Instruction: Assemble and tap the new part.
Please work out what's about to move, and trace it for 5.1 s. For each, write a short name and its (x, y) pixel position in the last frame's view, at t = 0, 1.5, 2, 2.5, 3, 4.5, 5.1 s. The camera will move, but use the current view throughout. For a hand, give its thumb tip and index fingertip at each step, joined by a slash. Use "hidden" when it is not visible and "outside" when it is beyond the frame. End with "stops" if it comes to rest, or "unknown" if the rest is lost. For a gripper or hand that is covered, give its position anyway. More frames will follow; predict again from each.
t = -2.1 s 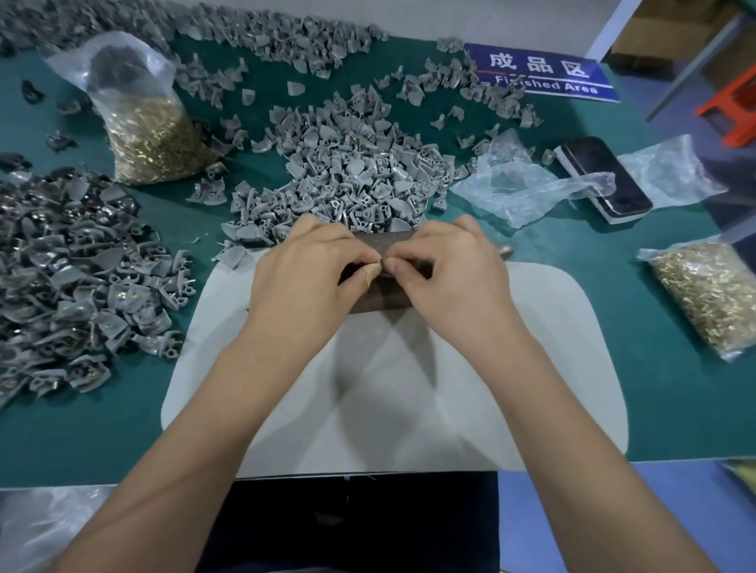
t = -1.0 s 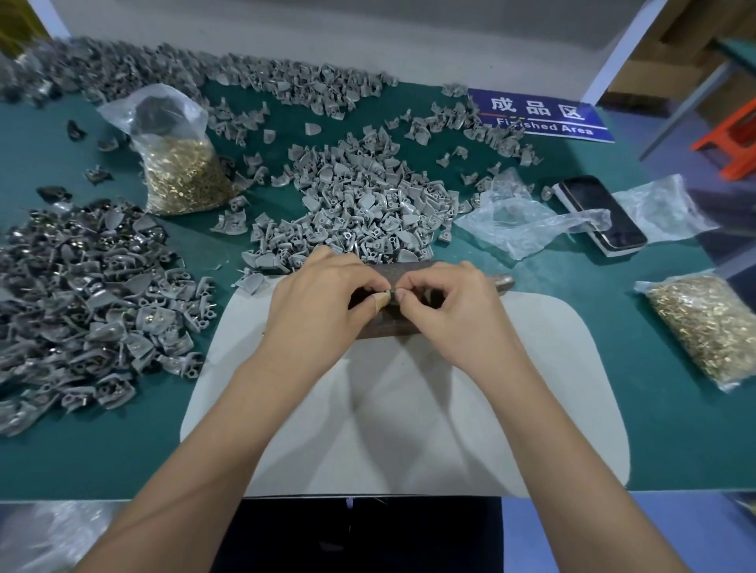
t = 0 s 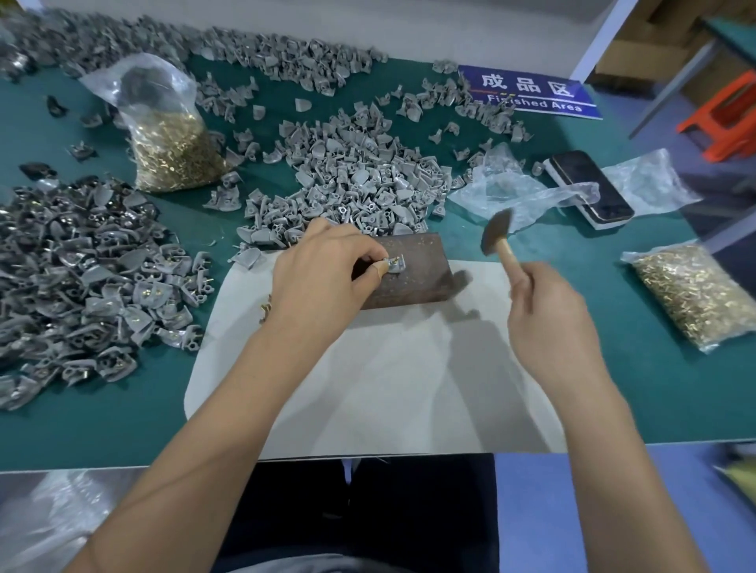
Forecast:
wooden-handled hammer: (510, 262) (449, 241) (464, 221) (434, 246) (427, 250) (428, 258) (434, 255)
right hand: (521, 273)/(511, 284) (451, 257)/(447, 285) (473, 237)/(460, 267) (443, 258)/(447, 287) (437, 256)/(444, 289) (436, 266)/(444, 296) (439, 262)/(452, 298)

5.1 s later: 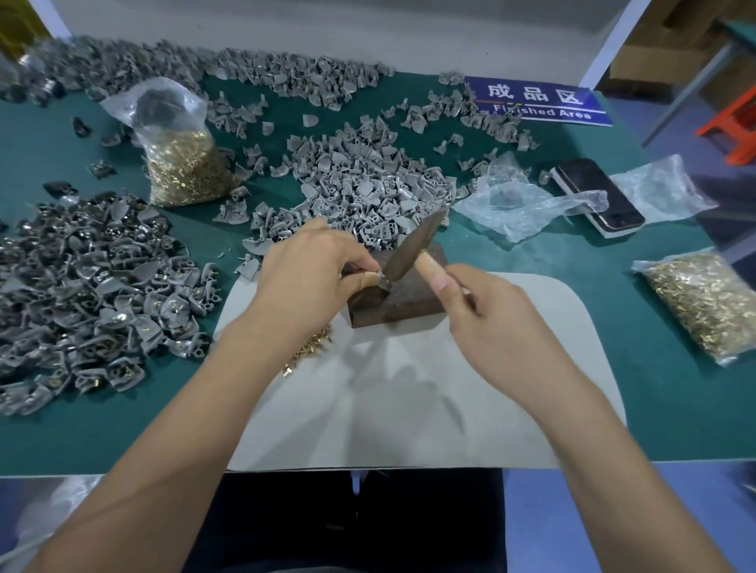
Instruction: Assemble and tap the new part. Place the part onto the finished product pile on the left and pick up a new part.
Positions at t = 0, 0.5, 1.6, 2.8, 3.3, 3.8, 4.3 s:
wooden-handled hammer: (430, 267) (501, 279) (540, 355) stops
small gray plastic part: (384, 282) (404, 292) (146, 300) hidden hidden hidden hidden
small gray plastic part: hidden hidden hidden (248, 264) (243, 257) (258, 265) (263, 267)
left hand: (384, 273)/(375, 267) (392, 298)/(393, 299) (132, 314)/(137, 301) (257, 265)/(243, 245) (240, 254)/(240, 260) (256, 264)/(260, 247) (261, 268)/(264, 239)
right hand: (436, 274)/(450, 309) (515, 303)/(503, 280) (154, 289)/(142, 291) (340, 258)/(333, 257) (294, 281)/(297, 278) (298, 295)/(294, 302) (291, 278)/(288, 276)

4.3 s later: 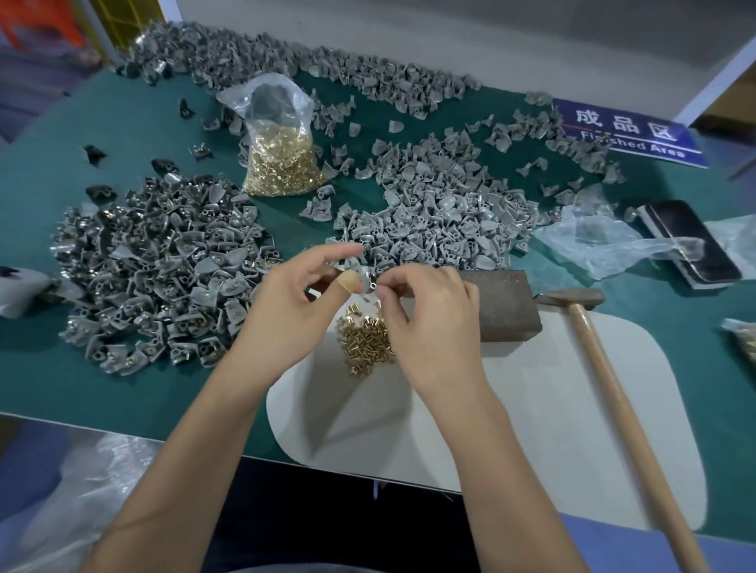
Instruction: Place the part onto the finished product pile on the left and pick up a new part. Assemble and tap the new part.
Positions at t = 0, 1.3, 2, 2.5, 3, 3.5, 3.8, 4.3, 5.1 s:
wooden-handled hammer: (615, 396) (615, 396) (615, 396) (615, 396) (615, 396) (615, 396) (615, 396) (599, 340) (568, 314)
small gray plastic part: (359, 273) (488, 299) (480, 300) (479, 301) (480, 301) (480, 300) (482, 299) (485, 302) (487, 304)
left hand: (357, 273)/(363, 246) (477, 299)/(479, 291) (478, 298)/(483, 293) (472, 298)/(476, 294) (476, 299)/(475, 295) (477, 300)/(475, 295) (477, 299)/(475, 294) (473, 297)/(474, 294) (481, 295)/(475, 293)
right hand: (381, 286)/(378, 284) (507, 296)/(511, 288) (490, 297)/(484, 292) (490, 294)/(479, 296) (491, 296)/(484, 291) (494, 295)/(487, 291) (493, 296)/(486, 285) (590, 350)/(602, 346) (584, 315)/(562, 320)

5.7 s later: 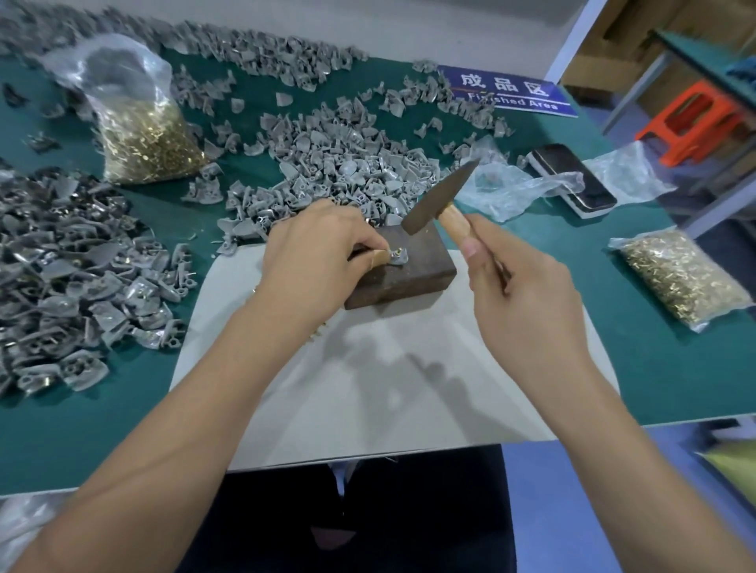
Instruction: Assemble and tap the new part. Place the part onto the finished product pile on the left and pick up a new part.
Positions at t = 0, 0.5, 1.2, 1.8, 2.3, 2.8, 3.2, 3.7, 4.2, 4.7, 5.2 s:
wooden-handled hammer: (455, 223) (443, 235) (439, 240) (507, 266) (540, 345) stops
small gray plastic part: (398, 255) (397, 256) (394, 260) (393, 259) (389, 239) (160, 253) (61, 265) hidden hidden hidden hidden
left hand: (390, 246)/(386, 244) (390, 247)/(386, 247) (389, 248)/(385, 242) (390, 249)/(384, 243) (382, 237)/(381, 231) (144, 261)/(143, 249) (28, 260)/(37, 256) (183, 221)/(185, 212) (244, 175)/(210, 150) (244, 191)/(247, 174) (237, 251)/(222, 221)
right hand: (470, 240)/(458, 242) (467, 247)/(455, 248) (459, 251)/(449, 255) (516, 283)/(506, 249) (404, 247)/(399, 234) (171, 253)/(167, 253) (82, 264)/(76, 270) (262, 194)/(252, 197) (283, 174)/(272, 177) (296, 160)/(287, 164) (273, 184)/(268, 196)

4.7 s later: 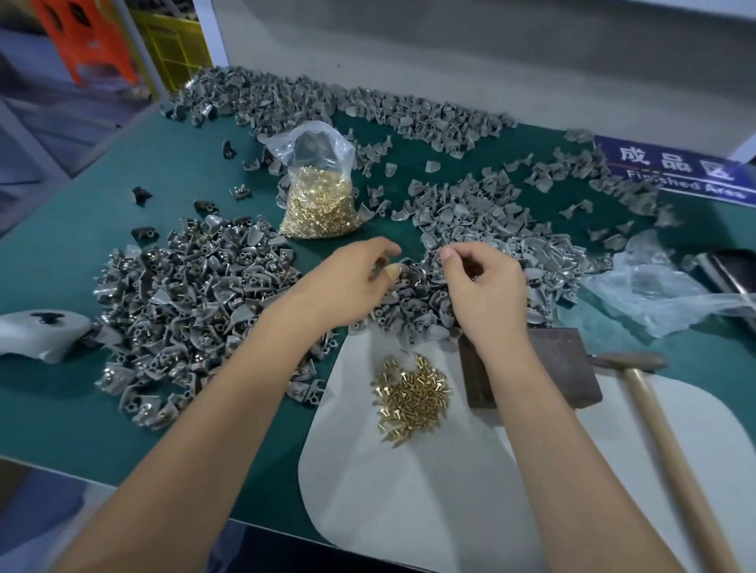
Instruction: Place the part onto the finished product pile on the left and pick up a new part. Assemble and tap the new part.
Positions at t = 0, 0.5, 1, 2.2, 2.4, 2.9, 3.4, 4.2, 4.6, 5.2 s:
small gray plastic part: hidden (362, 314) (377, 307) (485, 358) (492, 357) (537, 353) (537, 352) (532, 348) stops
left hand: (393, 267)/(396, 247) (376, 322)/(367, 289) (379, 314)/(382, 282) (488, 363)/(493, 358) (496, 365)/(498, 361) (547, 359)/(546, 355) (540, 351)/(548, 324) (528, 348)/(527, 344) (529, 350)/(529, 345) (535, 352)/(532, 346)
right hand: (448, 248)/(438, 249) (424, 270)/(415, 278) (432, 362)/(429, 351) (437, 458)/(440, 438) (473, 417)/(473, 413) (590, 382)/(584, 364) (594, 327)/(590, 353) (543, 340)/(539, 344) (543, 343)/(539, 346) (542, 347)/(538, 349)

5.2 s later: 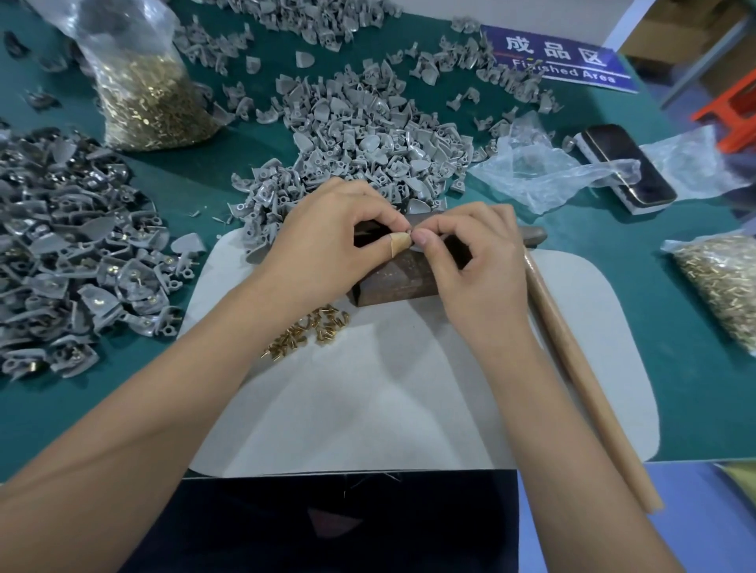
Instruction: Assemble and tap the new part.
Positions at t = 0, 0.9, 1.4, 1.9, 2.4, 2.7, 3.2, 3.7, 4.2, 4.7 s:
left hand: (414, 234)/(412, 229) (408, 231)/(408, 227) (408, 231)/(407, 228) (406, 232)/(401, 227) (402, 233)/(399, 228) stops
right hand: (421, 228)/(419, 233) (417, 230)/(415, 234) (419, 230)/(410, 234) (410, 224)/(411, 223) (414, 229)/(414, 233) (412, 230)/(411, 234) (415, 233)/(409, 235) (417, 238)/(411, 242) (410, 232)/(403, 233) (416, 235)/(412, 244)

